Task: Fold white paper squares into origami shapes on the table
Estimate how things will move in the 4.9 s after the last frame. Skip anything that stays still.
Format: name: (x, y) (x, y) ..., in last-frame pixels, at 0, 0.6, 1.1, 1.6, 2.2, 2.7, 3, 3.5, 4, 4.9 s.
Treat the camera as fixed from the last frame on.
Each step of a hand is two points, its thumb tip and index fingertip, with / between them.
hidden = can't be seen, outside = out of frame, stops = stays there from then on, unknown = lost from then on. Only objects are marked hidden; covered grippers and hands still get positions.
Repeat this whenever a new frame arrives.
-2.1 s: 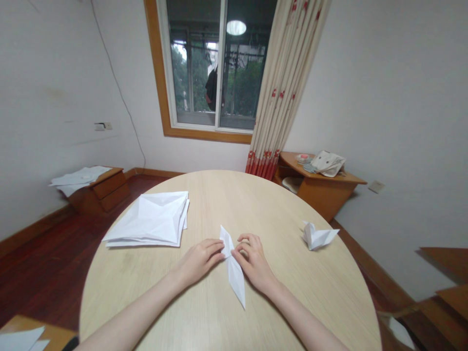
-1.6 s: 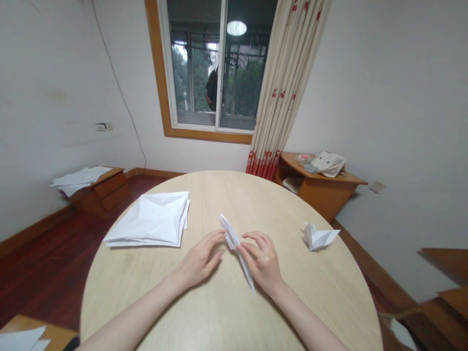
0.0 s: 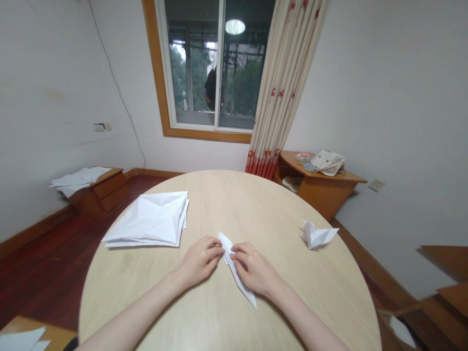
white origami crane: (233, 265) (231, 272) (231, 268) (230, 250) (229, 248) (227, 249) (227, 249) (227, 250) (227, 247) (228, 238)
left hand: (219, 254)/(228, 254) (219, 266)/(229, 260) (222, 269)/(225, 261) (225, 260)/(227, 257) (225, 259)/(223, 258) (223, 256)/(225, 239) (223, 257)/(227, 244) (225, 264)/(225, 245) (227, 257)/(226, 246) (222, 249)/(217, 234)
right hand: (237, 260)/(228, 260) (242, 264)/(231, 261) (239, 265)/(234, 264) (235, 259)/(233, 255) (235, 260)/(233, 239) (233, 259)/(227, 237) (232, 256)/(228, 239) (233, 256)/(227, 240) (234, 252)/(236, 251) (234, 248)/(236, 254)

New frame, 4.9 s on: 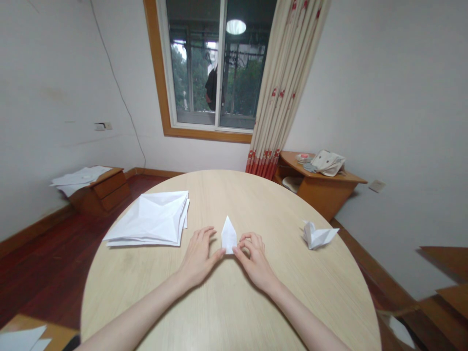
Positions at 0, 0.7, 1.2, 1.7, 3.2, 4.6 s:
white origami crane: (229, 238) (227, 241) (230, 242) (229, 243) (230, 244) (229, 253)
left hand: (223, 249)/(218, 233) (224, 249)/(222, 256) (227, 252)/(225, 258) (227, 252)/(225, 255) (223, 250)/(224, 232) (227, 252)/(228, 252)
right hand: (234, 248)/(236, 253) (235, 248)/(233, 247) (237, 249)/(234, 249) (235, 250)/(230, 253) (232, 253)/(229, 253) (227, 262)/(227, 251)

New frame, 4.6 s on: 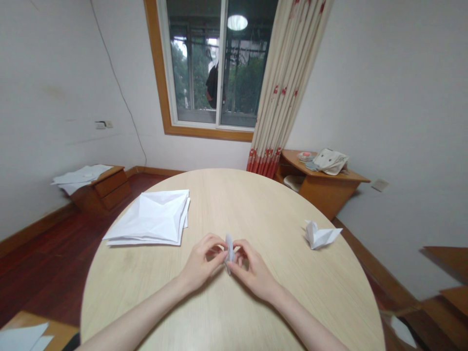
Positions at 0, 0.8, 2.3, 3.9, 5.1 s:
white origami crane: (230, 253) (228, 256) (230, 256) (229, 239) (231, 246)
left hand: (228, 252)/(229, 252) (227, 251)/(227, 254) (223, 243)/(220, 250) (209, 232)/(209, 236) (215, 234)/(217, 256)
right hand: (228, 262)/(228, 251) (232, 257)/(228, 256) (237, 249)/(238, 254) (252, 234)/(250, 240) (243, 245)/(243, 247)

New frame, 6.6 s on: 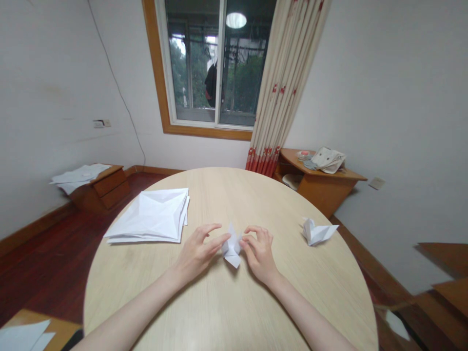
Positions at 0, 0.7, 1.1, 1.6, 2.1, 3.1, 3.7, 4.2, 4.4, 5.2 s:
left hand: (217, 243)/(229, 235) (217, 243)/(221, 243) (218, 245)/(230, 240) (217, 245)/(227, 244) (214, 244)/(222, 247) (221, 248)/(222, 245) (224, 246)/(224, 250) (221, 256)/(231, 248) (222, 255)/(227, 259) (229, 268)/(229, 271)

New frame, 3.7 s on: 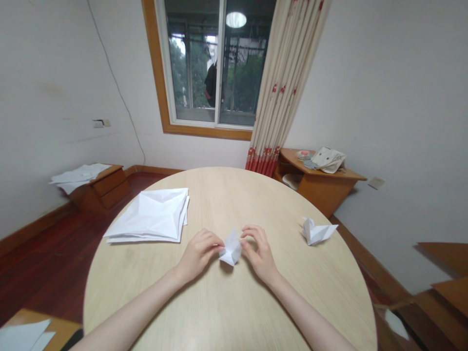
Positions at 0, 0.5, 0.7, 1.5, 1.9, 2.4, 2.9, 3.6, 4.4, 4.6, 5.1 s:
white origami crane: (231, 251) (234, 246) (232, 248) (235, 254) (237, 247) (237, 249) (235, 249) (238, 251) (304, 242) (313, 242) (316, 241)
left hand: (223, 246)/(223, 250) (221, 256)/(231, 248) (221, 255)/(226, 259) (228, 268)/(229, 270) (227, 272)/(235, 262) (223, 246)/(224, 238) (223, 244)/(224, 237) (222, 243)/(226, 246) (286, 230)/(291, 232) (299, 231)/(303, 238) (309, 233)/(306, 236)
right hand: (243, 240)/(241, 239) (239, 239)/(239, 246) (240, 237)/(239, 244) (245, 233)/(243, 242) (244, 234)/(243, 239) (249, 233)/(247, 229) (254, 234)/(249, 237) (251, 248)/(249, 251) (316, 245)/(313, 250) (324, 247)/(320, 251) (325, 247)/(322, 253)

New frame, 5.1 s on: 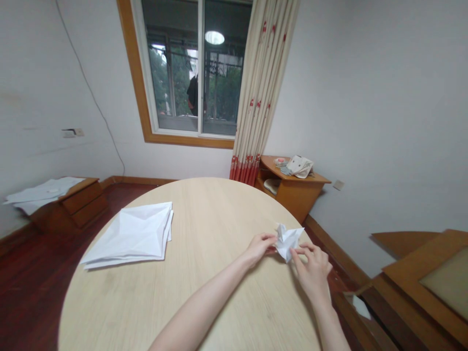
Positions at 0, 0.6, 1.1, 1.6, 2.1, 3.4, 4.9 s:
left hand: (281, 238)/(280, 240) (276, 232)/(278, 240) (272, 231)/(274, 237) (231, 213)/(236, 214) (167, 220)/(168, 213) (123, 243)/(118, 229) (112, 234)/(121, 225)
right hand: (293, 249)/(293, 254) (291, 250)/(294, 250) (294, 248)/(295, 244) (272, 220)/(273, 212) (198, 216)/(195, 208) (160, 244)/(165, 226) (157, 239)/(155, 230)

